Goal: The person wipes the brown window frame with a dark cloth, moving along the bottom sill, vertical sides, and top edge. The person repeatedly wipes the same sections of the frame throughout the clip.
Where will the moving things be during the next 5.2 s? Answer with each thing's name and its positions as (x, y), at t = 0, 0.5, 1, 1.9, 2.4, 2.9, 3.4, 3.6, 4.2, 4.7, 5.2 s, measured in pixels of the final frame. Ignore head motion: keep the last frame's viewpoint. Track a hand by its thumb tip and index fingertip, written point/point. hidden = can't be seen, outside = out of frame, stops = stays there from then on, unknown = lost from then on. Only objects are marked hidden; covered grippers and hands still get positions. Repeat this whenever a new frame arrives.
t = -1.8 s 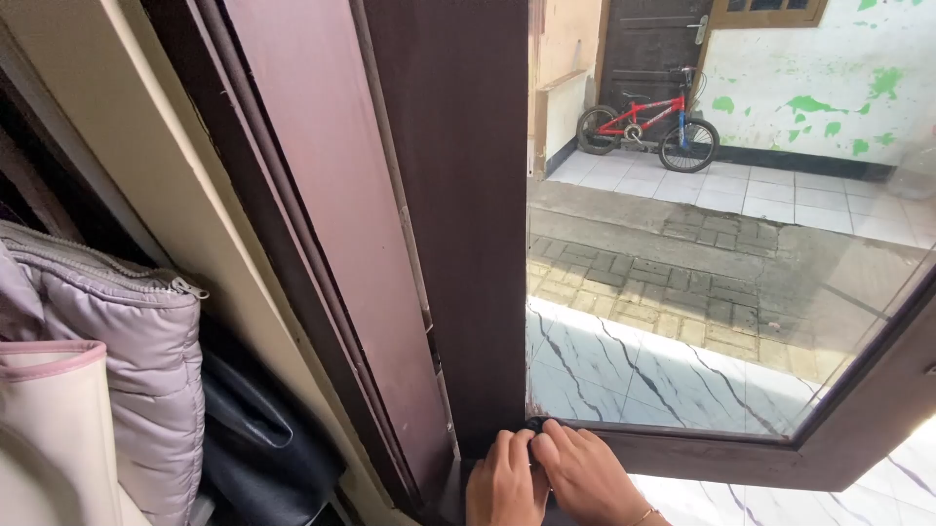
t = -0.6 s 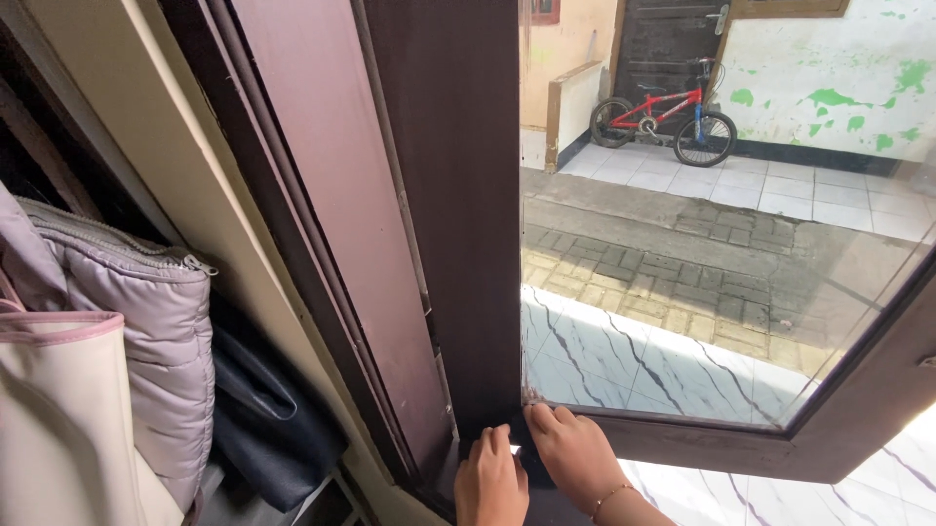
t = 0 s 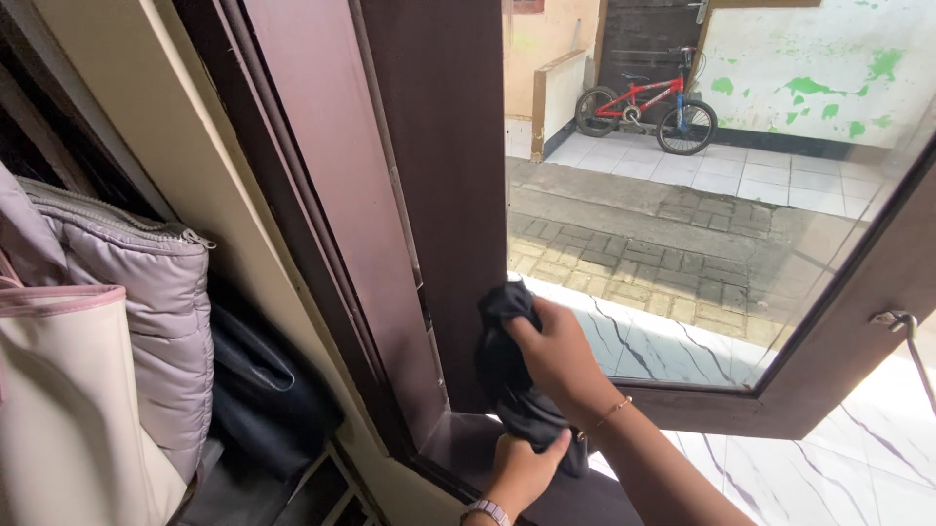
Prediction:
dark cloth: (515, 373) (505, 501) (498, 490) (461, 500) outside outside outside outside (506, 514) outside outside
left hand: (568, 430)/(551, 444) outside (433, 474)/(441, 479) (473, 405)/(491, 414) (478, 430)/(493, 418) (478, 422)/(488, 413) (482, 427)/(485, 420) (476, 421)/(483, 420) stops
right hand: (509, 317)/(511, 332) (506, 429)/(506, 400) (466, 448)/(466, 424) (486, 467)/(490, 481) (656, 501)/(661, 509) (498, 450)/(511, 434) (629, 498)/(646, 493) (482, 443)/(485, 429) (536, 475)/(535, 433) outside (501, 439)/(498, 414)

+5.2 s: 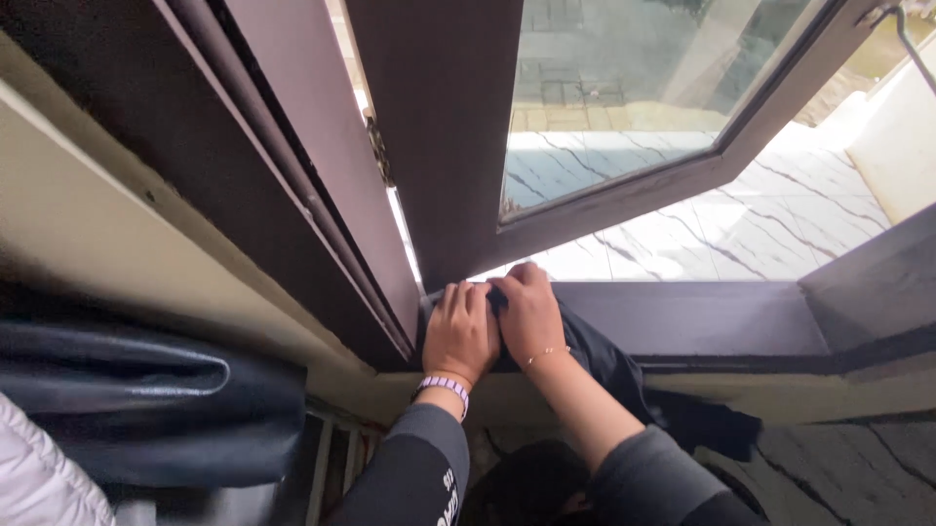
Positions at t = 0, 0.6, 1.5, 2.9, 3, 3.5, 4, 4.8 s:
dark cloth: (600, 365) (555, 360) (681, 382) (747, 277) (743, 274) (708, 333) (759, 316) (662, 342)
left hand: (489, 304)/(488, 291) (489, 303)/(486, 287) (480, 312)/(489, 295) (661, 295)/(654, 283) (665, 294)/(656, 283) (645, 280)/(635, 264) (719, 315)/(739, 300) (543, 308)/(553, 276)
right hand: (505, 306)/(492, 282) (530, 303)/(531, 294) (585, 318)/(579, 301) (750, 273)/(759, 275) (742, 271)/(753, 275) (614, 292)/(612, 285) (777, 302)/(789, 288) (575, 315)/(560, 303)

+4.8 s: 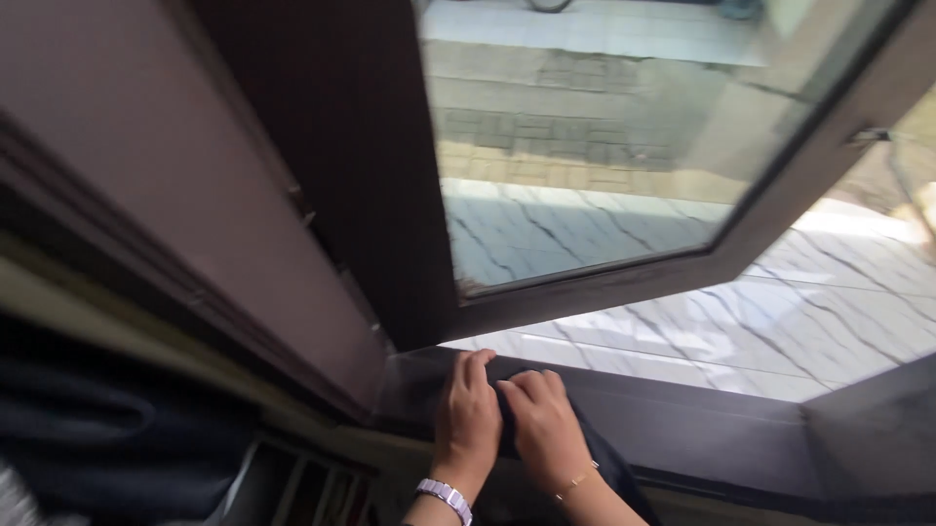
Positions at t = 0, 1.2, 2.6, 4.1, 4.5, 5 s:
dark cloth: (592, 446) (480, 480) (624, 437) (565, 443) (696, 423) (561, 426)
left hand: (480, 387)/(492, 356) (418, 381)/(435, 360) (511, 360)/(508, 336) (487, 365)/(490, 334) (503, 366)/(499, 344) (510, 367)/(500, 346)
right hand: (509, 400)/(498, 385) (437, 401)/(443, 400) (572, 368)/(572, 361) (480, 361)/(485, 366) (697, 392)/(722, 391) (537, 376)/(559, 365)

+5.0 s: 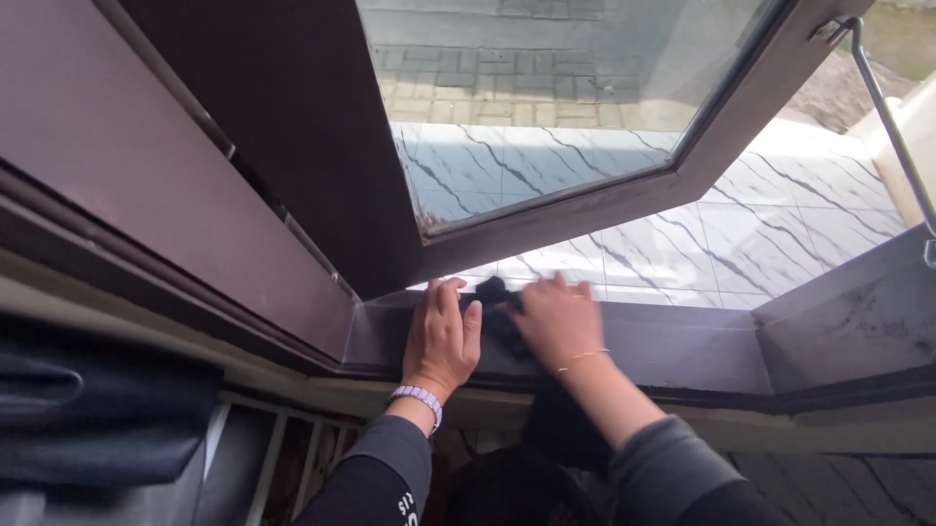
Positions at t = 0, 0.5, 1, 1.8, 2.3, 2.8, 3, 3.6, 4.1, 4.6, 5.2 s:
dark cloth: (534, 358) (623, 367) (553, 340) (566, 350) (624, 338) (611, 321) (666, 326) (579, 351) (585, 336) (508, 307) (541, 312)
left hand: (476, 304)/(466, 284) (490, 311)/(472, 290) (486, 309)/(465, 287) (475, 308)/(453, 282) (466, 302)/(451, 280) (462, 296)/(450, 280) (463, 295)/(455, 281) (440, 280)/(443, 288) (440, 279)/(443, 285) (429, 283)/(436, 277) (437, 285)/(445, 278)
right hand: (508, 311)/(529, 299) (614, 297)/(645, 311) (544, 350)/(550, 302) (551, 306)/(552, 289) (532, 297)/(539, 283) (621, 296)/(621, 277) (671, 300)/(708, 298) (504, 290)/(528, 261) (505, 290)/(521, 294) (497, 308)/(517, 305) (510, 297)/(526, 303)

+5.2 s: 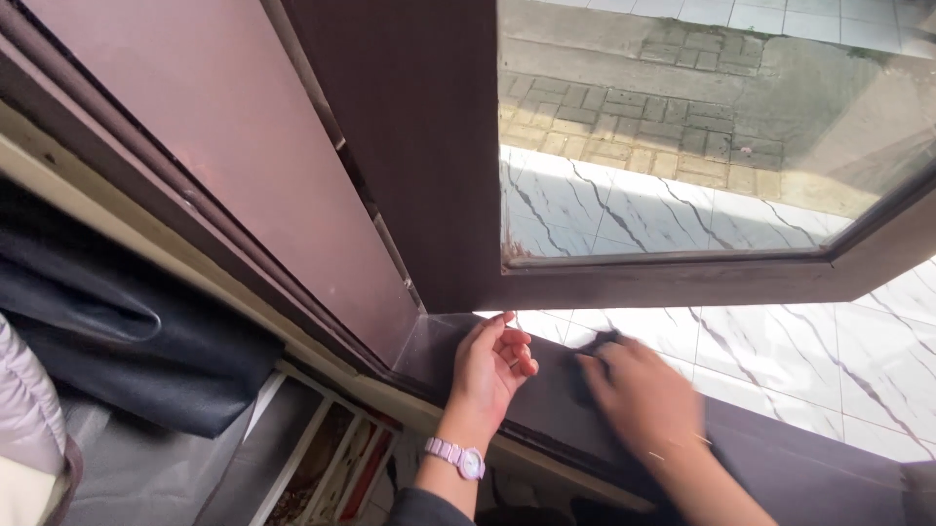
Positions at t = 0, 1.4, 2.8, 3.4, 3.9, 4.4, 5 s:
dark cloth: (614, 387) (743, 486) (844, 273) outside hidden hidden hidden
left hand: (505, 323)/(516, 318) (614, 402)/(598, 388) (613, 260)/(644, 207) outside unknown
right hand: (583, 359)/(599, 371) (665, 392)/(682, 390) outside unknown

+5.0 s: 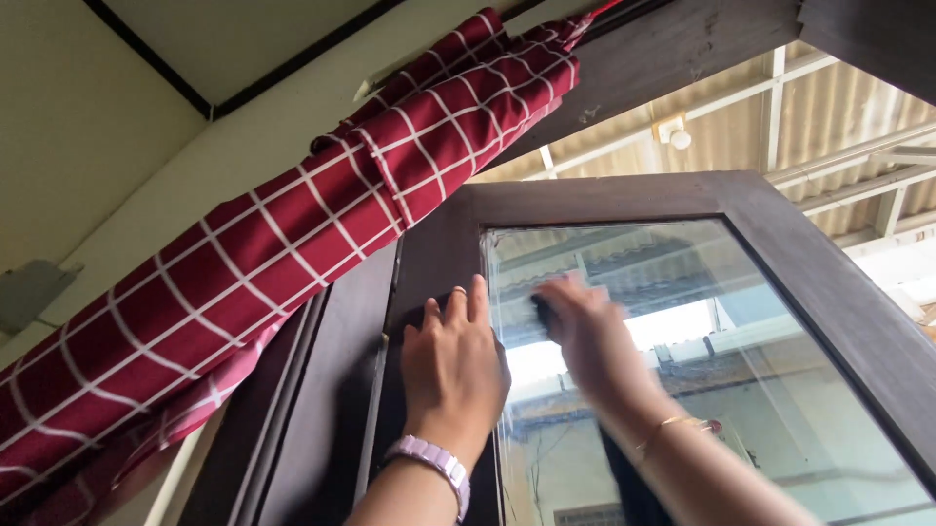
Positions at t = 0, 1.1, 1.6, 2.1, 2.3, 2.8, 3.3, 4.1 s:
dark cloth: (607, 424) (761, 314) (585, 363) (669, 317) (743, 309) (577, 314) (660, 320) (591, 356)
left hand: (472, 341)/(474, 277) (506, 279)/(481, 249) (497, 282)/(487, 258) (489, 279)/(479, 246) (494, 282)/(485, 259) (483, 270)/(482, 252) (487, 279)/(468, 260) (502, 301)/(478, 269)
right hand: (545, 317)/(534, 294) (752, 267)/(747, 244) (521, 298)/(503, 265) (613, 254)/(609, 226) (706, 240)/(703, 212) (525, 253)/(510, 231) (620, 250)/(607, 225) (568, 307)/(546, 279)

